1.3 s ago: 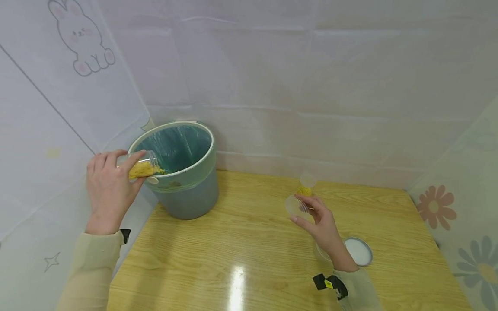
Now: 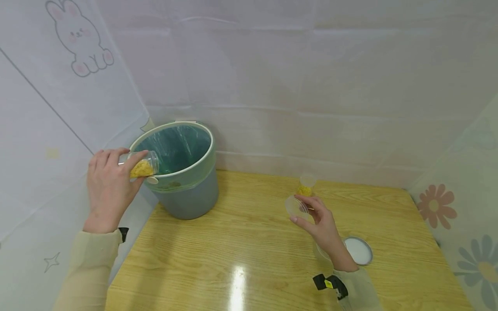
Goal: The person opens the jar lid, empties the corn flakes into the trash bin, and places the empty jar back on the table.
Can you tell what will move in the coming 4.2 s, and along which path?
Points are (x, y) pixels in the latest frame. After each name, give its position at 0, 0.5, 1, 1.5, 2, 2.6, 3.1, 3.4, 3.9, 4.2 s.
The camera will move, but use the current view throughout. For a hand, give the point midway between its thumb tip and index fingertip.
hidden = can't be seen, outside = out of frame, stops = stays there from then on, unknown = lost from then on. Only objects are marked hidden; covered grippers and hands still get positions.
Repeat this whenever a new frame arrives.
clear plastic jar: (140, 164) (141, 163) (141, 163) (141, 163) (143, 162) (146, 161) (150, 159) (151, 160) (144, 144) (151, 155)

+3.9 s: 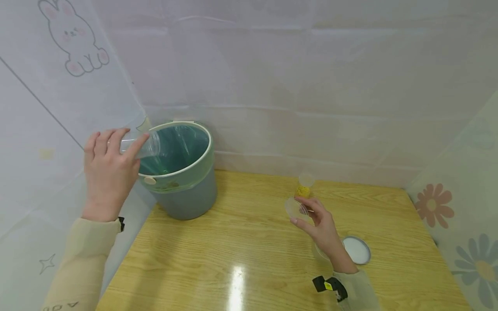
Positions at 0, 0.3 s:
clear plastic jar: (141, 145) (148, 157)

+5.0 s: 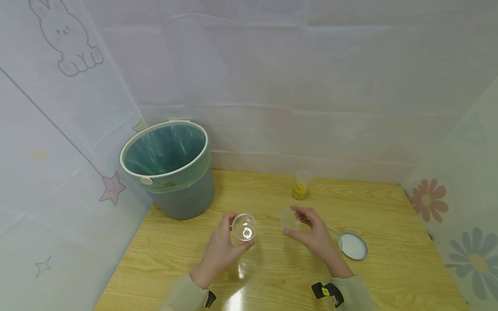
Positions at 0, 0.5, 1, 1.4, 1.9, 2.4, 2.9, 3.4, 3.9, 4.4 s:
clear plastic jar: (244, 230) (254, 242) (259, 242) (260, 237) stops
translucent round jar lid: (290, 219) (287, 227) (285, 233) (285, 237) (286, 240) stops
left hand: (252, 231) (261, 242) (266, 243) (266, 237) (266, 237) (266, 238) (265, 238) (265, 238) (263, 231) (256, 223)
right hand: (293, 220) (290, 226) (289, 233) (289, 237) (291, 240) (290, 242) (290, 242) (289, 240) (289, 228) (299, 209)

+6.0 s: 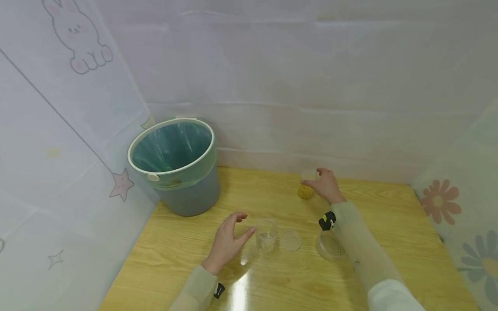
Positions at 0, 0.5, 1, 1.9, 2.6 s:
clear plastic jar: (307, 185) (308, 185) (306, 183) (285, 173) (270, 185)
translucent round jar lid: (310, 175) (310, 176) (308, 172) (286, 160) (272, 169)
left hand: (256, 224) (256, 223) (256, 221) (259, 210) (268, 202)
right hand: (316, 175) (316, 178) (314, 173) (290, 163) (275, 174)

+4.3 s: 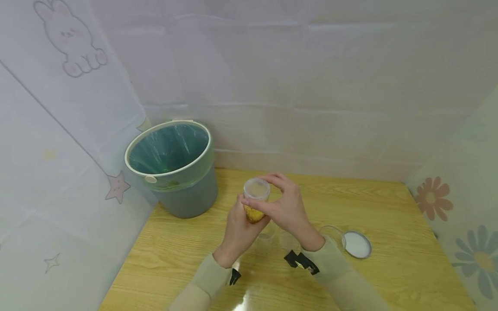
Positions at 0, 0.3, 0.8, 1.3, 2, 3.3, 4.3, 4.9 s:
clear plastic jar: (255, 203) (257, 204) (259, 209) (254, 208) (257, 208) (257, 208) (262, 211) (261, 209)
translucent round jar lid: (257, 189) (258, 190) (260, 193) (254, 191) (259, 194) (258, 192) (265, 196) (263, 193)
left hand: (268, 206) (270, 207) (274, 209) (269, 208) (272, 209) (271, 210) (276, 215) (275, 213)
right hand: (254, 192) (256, 193) (256, 197) (267, 192) (261, 198) (271, 194) (257, 199) (265, 193)

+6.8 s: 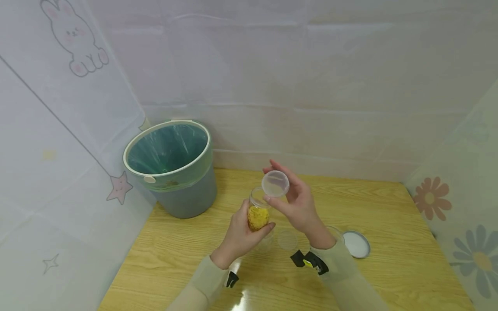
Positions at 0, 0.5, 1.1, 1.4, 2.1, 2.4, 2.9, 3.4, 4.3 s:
clear plastic jar: (259, 210) (254, 207) (238, 200) (226, 193) (201, 188) (180, 187) (146, 182) (128, 177) (116, 161)
translucent round jar lid: (275, 184) (283, 180) (281, 183) (280, 184) (279, 188) (283, 189) (284, 191) stops
left hand: (274, 215) (267, 210) (253, 202) (241, 196) (216, 190) (191, 184) (156, 180) (137, 172) (122, 159)
right hand: (273, 180) (283, 171) (285, 184) (283, 184) (279, 187) (283, 188) (284, 189) stops

